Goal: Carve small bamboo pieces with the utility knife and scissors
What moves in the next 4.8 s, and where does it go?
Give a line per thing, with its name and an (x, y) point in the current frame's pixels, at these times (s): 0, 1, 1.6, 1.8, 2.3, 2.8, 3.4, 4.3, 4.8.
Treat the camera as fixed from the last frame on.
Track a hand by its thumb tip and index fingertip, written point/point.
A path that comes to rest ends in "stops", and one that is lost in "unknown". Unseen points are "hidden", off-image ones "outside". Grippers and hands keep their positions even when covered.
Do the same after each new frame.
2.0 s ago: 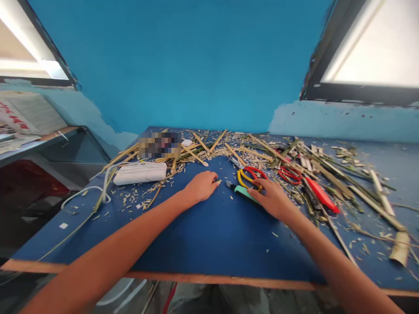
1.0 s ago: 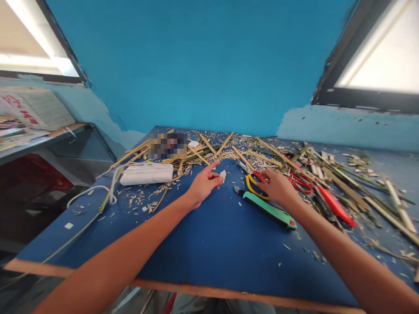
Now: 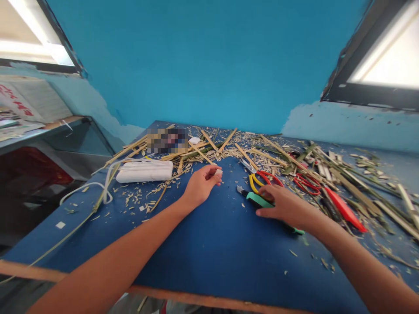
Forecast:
green and black utility knife: (264, 204) (252, 192) (253, 194) (254, 194) (252, 192) (250, 196) (250, 197) (254, 195) (255, 195)
small pale bamboo piece: (219, 173) (224, 178) (226, 179) (226, 179) (228, 181) (225, 186) (225, 190) (228, 183) (229, 184)
left hand: (222, 174)/(222, 170) (228, 181)/(229, 183) (231, 182)/(230, 185) (230, 183)/(229, 189) (232, 186)/(229, 195) (228, 198)/(228, 194) (235, 200)/(225, 201) (232, 188)/(229, 196) (233, 189)/(232, 196)
right hand: (258, 210)/(257, 195) (242, 195)/(242, 187) (243, 196)/(242, 186) (243, 196)/(243, 187) (241, 194)/(242, 186) (239, 201)/(238, 190) (241, 204)/(238, 190) (243, 197)/(242, 188) (245, 196)/(242, 190)

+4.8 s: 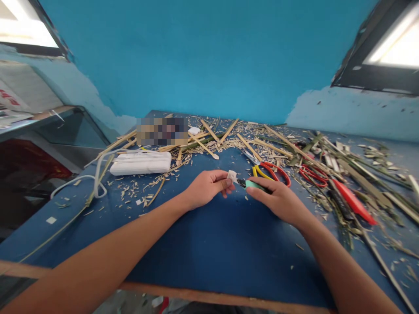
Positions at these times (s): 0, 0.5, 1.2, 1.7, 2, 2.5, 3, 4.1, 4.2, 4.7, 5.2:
green and black utility knife: (259, 188) (260, 186) (257, 185) (253, 183) (250, 182) (254, 184) (257, 184) (256, 183) (257, 184) (259, 186) (258, 187)
small pale bamboo piece: (232, 176) (230, 172) (229, 174) (226, 170) (227, 171) (225, 169) (227, 171) (228, 172) (229, 172) (230, 173) (227, 171)
left hand: (236, 181)/(235, 188) (232, 176)/(232, 185) (233, 180)/(229, 190) (230, 174)/(228, 180) (231, 176)/(229, 185) (229, 171)/(228, 180) (231, 174)/(229, 183) (232, 176)/(229, 188) (231, 174)/(228, 186) (232, 175)/(229, 187) (229, 173)/(226, 183)
right hand: (249, 189)/(245, 182) (249, 189)/(247, 180) (246, 186)/(246, 179) (241, 184)/(241, 175) (239, 183)/(241, 174) (242, 185)/(242, 178) (245, 185)/(245, 178) (245, 185)/(244, 177) (244, 186)/(243, 178) (247, 188)/(244, 180) (247, 190)/(243, 182)

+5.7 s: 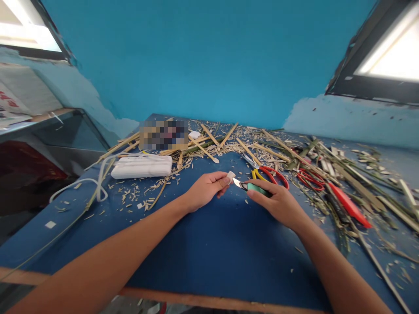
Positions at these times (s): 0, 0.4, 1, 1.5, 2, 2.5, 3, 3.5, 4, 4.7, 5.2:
right hand: (248, 191)/(245, 184) (248, 192)/(245, 184) (244, 190)/(242, 180) (247, 188)/(245, 180) (248, 192)/(245, 185) (243, 187)/(242, 178) (242, 187)/(240, 177) (241, 185)/(241, 176) (247, 191)/(244, 183) (253, 188)/(250, 181) (249, 195)/(245, 188)

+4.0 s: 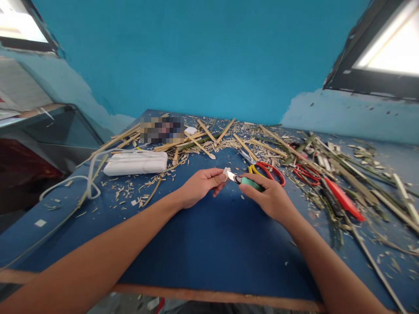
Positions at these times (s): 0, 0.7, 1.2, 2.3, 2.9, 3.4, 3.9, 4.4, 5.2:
small pale bamboo piece: (227, 173) (229, 175) (229, 174) (227, 173) (229, 175) (228, 177) (229, 176) (227, 178) (229, 184)
left hand: (228, 173)/(224, 186) (232, 177)/(233, 184) (232, 179)/(229, 193) (229, 179)/(229, 186) (230, 182)/(228, 193) (231, 182)/(227, 193) (231, 182)/(231, 186) (232, 186)/(231, 182) (234, 189)/(231, 191)

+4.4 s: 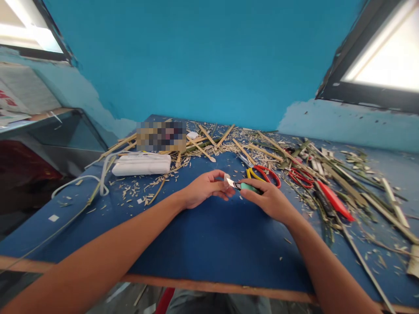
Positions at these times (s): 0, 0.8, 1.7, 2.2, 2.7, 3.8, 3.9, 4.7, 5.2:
left hand: (232, 185)/(230, 182) (233, 188)/(230, 191) (233, 189)/(230, 192) (232, 187)/(230, 190) (231, 183)/(230, 188) (230, 180)/(229, 182) stops

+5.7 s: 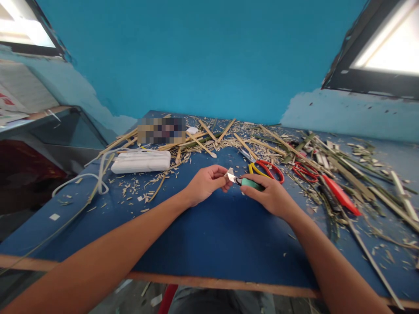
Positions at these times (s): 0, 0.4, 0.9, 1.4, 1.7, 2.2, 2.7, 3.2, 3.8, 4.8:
left hand: (231, 180)/(231, 177) (231, 179)/(230, 178) (231, 180)/(230, 178) (231, 181)/(231, 182) (230, 181)/(231, 181) (231, 180)/(234, 175) (231, 176)/(227, 189) (231, 182)/(229, 192) (230, 189)/(229, 191) (228, 177)/(223, 190)

